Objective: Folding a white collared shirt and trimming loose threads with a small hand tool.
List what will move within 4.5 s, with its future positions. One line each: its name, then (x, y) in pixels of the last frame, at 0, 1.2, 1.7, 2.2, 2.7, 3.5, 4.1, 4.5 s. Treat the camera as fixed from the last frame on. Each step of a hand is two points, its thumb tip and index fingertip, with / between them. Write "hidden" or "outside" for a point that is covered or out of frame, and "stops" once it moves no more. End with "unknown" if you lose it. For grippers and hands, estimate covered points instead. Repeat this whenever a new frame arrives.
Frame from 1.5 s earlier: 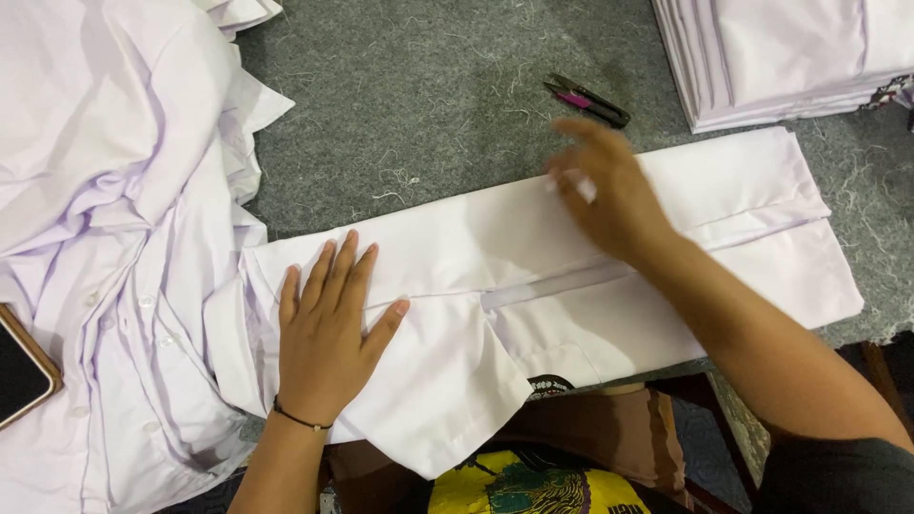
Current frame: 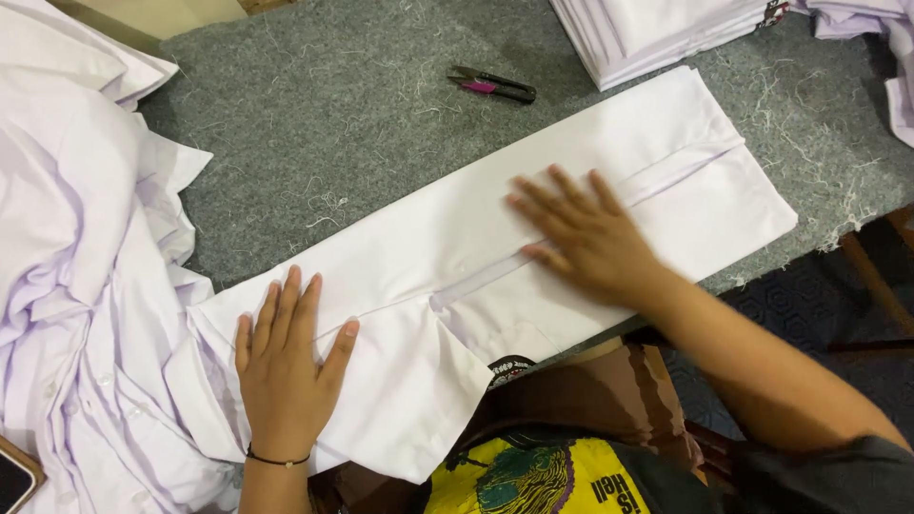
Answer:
white collared shirt with black badge and red patch: (478, 278) (433, 299) (441, 297) (426, 305) (446, 292) (476, 285) stops
left hand: (350, 329)/(316, 280) (329, 460)/(323, 428) (289, 433)/(297, 425) (268, 397)/(252, 395) (343, 356)/(301, 304) (248, 318)/(180, 236) (192, 287)/(168, 216) (250, 310)/(201, 225)
right hand: (527, 254)/(507, 197) (456, 340)/(413, 351) (430, 297)/(468, 315) (420, 281)/(402, 270) (371, 366)/(351, 300) (389, 366)/(374, 296) stops

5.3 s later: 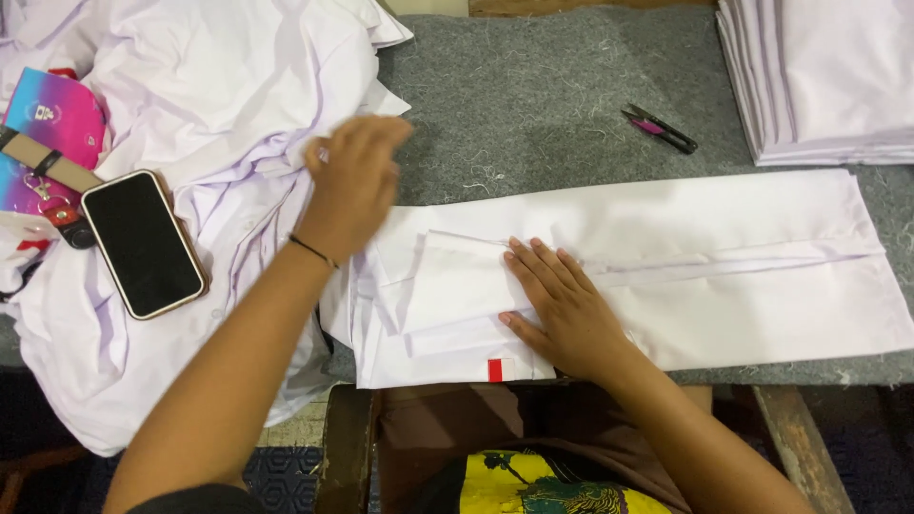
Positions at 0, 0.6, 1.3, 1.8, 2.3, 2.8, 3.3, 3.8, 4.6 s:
white collared shirt with black badge and red patch: (607, 278) (606, 286) (615, 279) (616, 274) (600, 264) (590, 253) (588, 240) (607, 251) (607, 269)
left hand: (391, 167)/(408, 127) (501, 291)/(496, 242) (544, 272)/(542, 216) (523, 257)/(506, 206) (520, 253)/(507, 203) (520, 246)/(504, 196) (519, 245)/(502, 198) (527, 252)/(509, 200) (522, 261)/(512, 211)
right hand: (504, 316)/(507, 258) (617, 291)/(623, 235) (566, 268)/(575, 211) (700, 226)/(713, 180) (538, 183)/(534, 180) (534, 177)/(535, 182) (570, 119)/(553, 117) (524, 256)/(522, 195) (888, 222)/(909, 210)

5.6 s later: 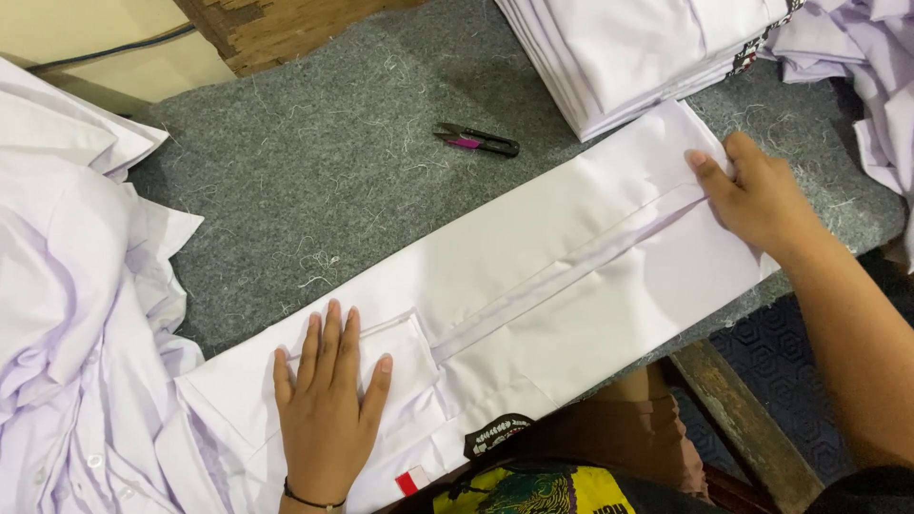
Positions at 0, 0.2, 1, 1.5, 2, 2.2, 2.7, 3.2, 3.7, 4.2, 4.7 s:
white collared shirt with black badge and red patch: (478, 321) (480, 321) (480, 324) (484, 318) (472, 326) (470, 323) (462, 339) (442, 351) stops
left hand: (384, 365)/(352, 315) (386, 365)/(354, 315) (387, 367)/(355, 316) (411, 370)/(389, 302) (700, 285)/(684, 210) (705, 266)/(667, 201) (586, 204)/(589, 168) (557, 194)/(549, 170) (559, 184)/(581, 147) (569, 262)/(601, 249) (574, 263)/(578, 254)
right hand: (694, 156)/(730, 179) (700, 160)/(722, 180) (687, 165)/(724, 189) (707, 152)/(742, 174) (707, 157)/(729, 175) (703, 162)/(720, 173) (666, 219)/(679, 196) (682, 366)/(665, 303) (657, 337)/(630, 304) (665, 333)/(644, 304) (629, 261)/(626, 253)

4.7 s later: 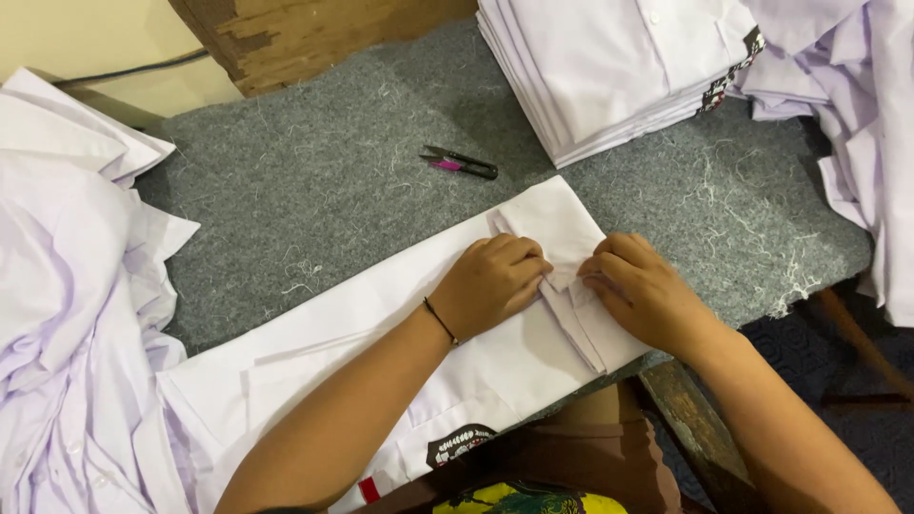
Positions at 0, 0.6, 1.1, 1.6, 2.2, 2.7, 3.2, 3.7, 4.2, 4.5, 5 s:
black and pink thread snips: (460, 161) (460, 161) (426, 130) stops
left hand: (538, 280)/(542, 273) (527, 259)/(536, 245) (518, 225)/(518, 171) (519, 228)/(523, 183) (587, 384)/(584, 313) (588, 381)/(582, 313) (587, 381)/(584, 310) (568, 346)/(578, 318) (503, 253)/(501, 214) (503, 255)/(507, 231) (558, 368)/(576, 301)
right hand: (589, 281)/(586, 273) (540, 341)/(557, 275) (543, 348)/(559, 273) (541, 347)/(557, 275) (615, 275)/(607, 232) (640, 246)/(616, 217) (609, 266)/(585, 228) (605, 288)/(608, 262) (610, 357)/(577, 323) (586, 356)/(563, 322) (578, 373)/(565, 327)

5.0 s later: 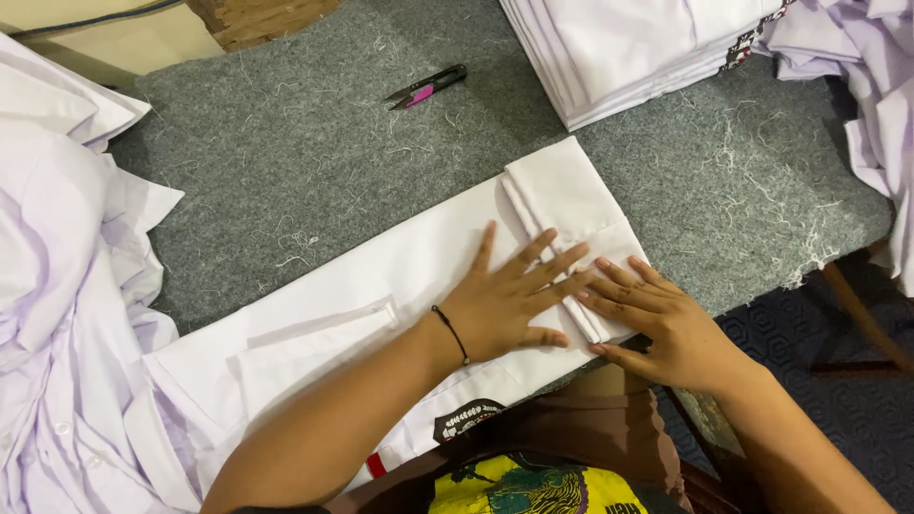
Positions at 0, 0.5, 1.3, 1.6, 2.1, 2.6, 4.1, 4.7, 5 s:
left hand: (570, 342)/(589, 273) (530, 249)/(502, 235) (490, 216)/(493, 221) (529, 245)/(524, 233) (441, 166)/(440, 172) (526, 255)/(521, 240) (458, 158)/(457, 143) (561, 323)/(554, 320) (563, 299)/(558, 309)

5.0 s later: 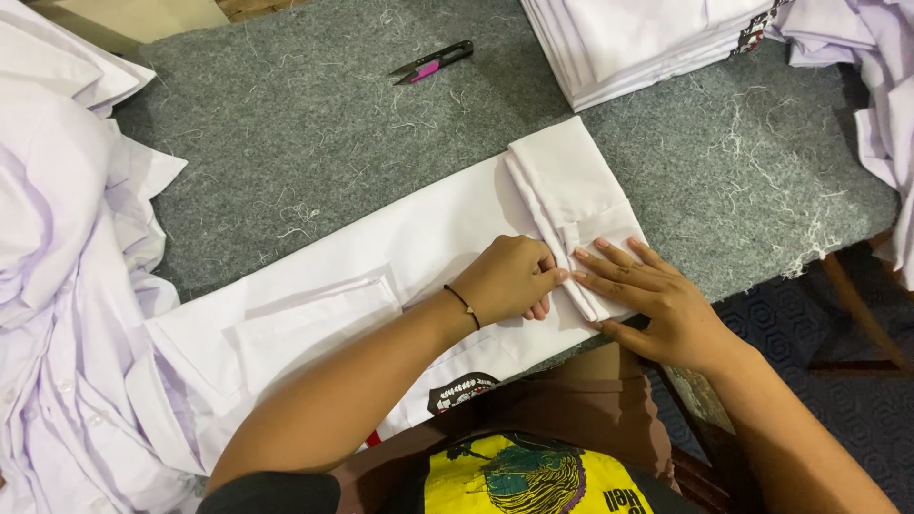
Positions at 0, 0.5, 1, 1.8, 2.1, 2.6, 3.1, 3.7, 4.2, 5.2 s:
left hand: (562, 278)/(556, 289) (432, 156)/(396, 64) (545, 266)/(539, 245) (427, 150)/(434, 134) (536, 252)/(538, 238) (547, 256)/(537, 257) (370, 141)/(395, 71) (539, 322)/(553, 301) (556, 423)/(569, 405) (540, 211)/(530, 158)
right hand: (590, 321)/(576, 278) (599, 322)/(576, 275) (591, 324)/(577, 280) (589, 321)/(574, 278) (587, 322)/(574, 279) (588, 324)/(574, 281) (596, 324)/(575, 277) (588, 325)/(573, 282) (593, 331)/(571, 286) (567, 300)/(561, 242)

